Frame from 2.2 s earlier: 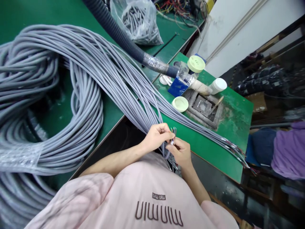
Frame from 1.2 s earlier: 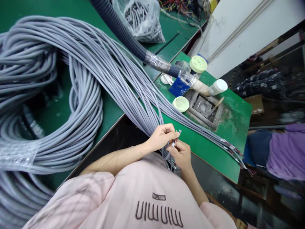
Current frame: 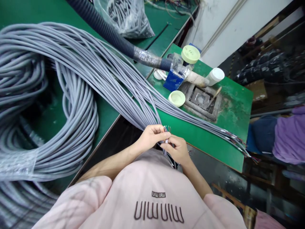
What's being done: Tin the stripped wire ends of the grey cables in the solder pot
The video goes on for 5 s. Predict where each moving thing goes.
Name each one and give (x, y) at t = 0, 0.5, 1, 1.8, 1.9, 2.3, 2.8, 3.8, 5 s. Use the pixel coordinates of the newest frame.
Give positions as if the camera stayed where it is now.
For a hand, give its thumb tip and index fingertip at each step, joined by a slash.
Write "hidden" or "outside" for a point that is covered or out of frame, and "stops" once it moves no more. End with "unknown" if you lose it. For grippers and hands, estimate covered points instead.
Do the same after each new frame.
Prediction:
grey cable with stripped wire ends: (165, 151) (166, 152) (169, 153) (171, 161) (171, 161) (171, 160) (172, 159) (173, 159) (175, 154)
left hand: (173, 135)/(166, 138) (173, 133)/(168, 138) (174, 132)/(171, 139) (185, 135)/(181, 137) (186, 134)/(179, 137) (187, 135)/(177, 136) (189, 136)/(177, 136) (185, 135)/(178, 135) (183, 133)/(179, 133)
right hand: (161, 143)/(169, 149) (163, 143)/(171, 150) (169, 143)/(167, 150) (182, 143)/(177, 154) (181, 142)/(177, 153) (180, 143)/(175, 153) (178, 144)/(174, 154) (179, 144)/(173, 153) (181, 136)/(181, 138)

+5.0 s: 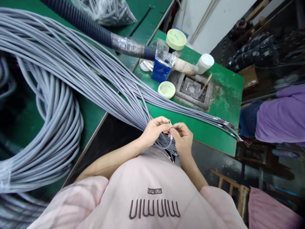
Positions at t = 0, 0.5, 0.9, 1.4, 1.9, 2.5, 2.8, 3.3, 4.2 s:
grey cable with stripped wire ends: (167, 147) (168, 146) (168, 145) (166, 145) (167, 146) (176, 135) (174, 124) (173, 122) (182, 111)
left hand: (173, 125)/(170, 125) (173, 123)/(169, 124) (173, 122)/(168, 123) (170, 120)/(165, 121) (171, 123)/(170, 124) (160, 109)/(161, 104) (159, 109)/(160, 107) stops
right hand: (172, 128)/(172, 130) (173, 131)/(174, 132) (170, 131)/(169, 128) (170, 129)/(168, 124) (169, 129)/(168, 122) (183, 105)/(178, 103) (178, 88)/(173, 89) (172, 87)/(169, 89) (196, 88)/(194, 88)

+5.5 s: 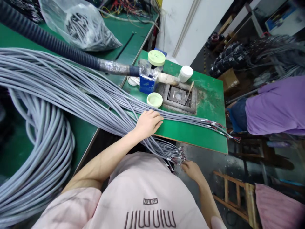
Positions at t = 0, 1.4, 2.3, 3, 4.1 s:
grey cable with stripped wire ends: hidden (165, 156) (163, 157) (163, 155) (171, 146)
left hand: (162, 122)/(162, 121) (166, 135)/(163, 136) (159, 131)/(158, 131) (165, 129)/(163, 129) (162, 124)/(163, 123)
right hand: (179, 163)/(180, 168) (164, 143)/(159, 146) (163, 140)/(158, 142) (161, 140)/(161, 149) (166, 120)/(166, 124)

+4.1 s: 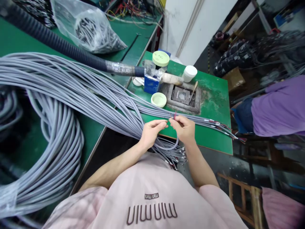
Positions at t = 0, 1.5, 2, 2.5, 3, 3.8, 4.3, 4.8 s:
grey cable with stripped wire ends: (175, 145) (193, 117) (193, 115) (194, 115) (181, 122) (189, 119) (191, 114) (191, 117)
left hand: (167, 123)/(167, 122) (154, 125)/(156, 124) stops
right hand: (171, 120)/(170, 123) (185, 94)/(186, 95) (187, 95)/(187, 97) (187, 94)/(188, 97) (164, 96)/(165, 99) (177, 94)/(179, 97) (185, 94)/(186, 97) (185, 94)/(187, 98)

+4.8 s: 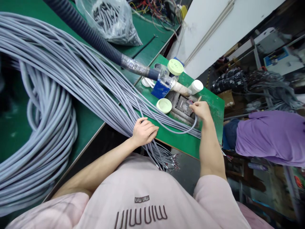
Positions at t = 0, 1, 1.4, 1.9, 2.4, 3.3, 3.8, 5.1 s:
grey cable with stripped wire ends: (192, 128) (178, 154) (174, 156) (178, 153) (178, 156) (175, 155) (176, 157) (174, 154)
left hand: (156, 130)/(159, 129) (174, 130)/(172, 128) (172, 128)/(170, 132) (178, 135)/(178, 137) (181, 137)/(181, 136) (174, 132)/(175, 135) (178, 134)/(176, 137) (175, 134)/(175, 135)
right hand: (190, 106)/(191, 110) (172, 127)/(172, 133) (171, 136)/(169, 142) (178, 133)/(176, 142) (178, 127)/(176, 130) (179, 133)/(176, 133) (175, 131)/(171, 129) (191, 128)/(188, 131)

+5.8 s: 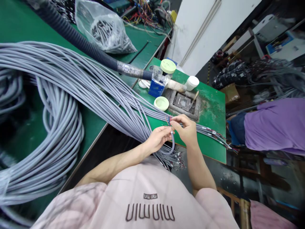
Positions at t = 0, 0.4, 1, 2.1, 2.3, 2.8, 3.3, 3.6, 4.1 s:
left hand: (173, 128)/(172, 132) (172, 128)/(172, 132) (174, 130)/(173, 133) (174, 124)/(173, 127) (175, 126)/(173, 128) (176, 126)/(173, 128) (176, 127)/(173, 128) (175, 126)/(173, 129) (170, 120)/(170, 124)
right hand: (172, 122)/(171, 122) (172, 122)/(172, 125) (168, 120)/(167, 121) (176, 123)/(175, 123) (174, 118)/(173, 120) (183, 113)/(182, 118) (173, 120)/(175, 125) (171, 124)/(169, 126) (173, 131)/(168, 126)

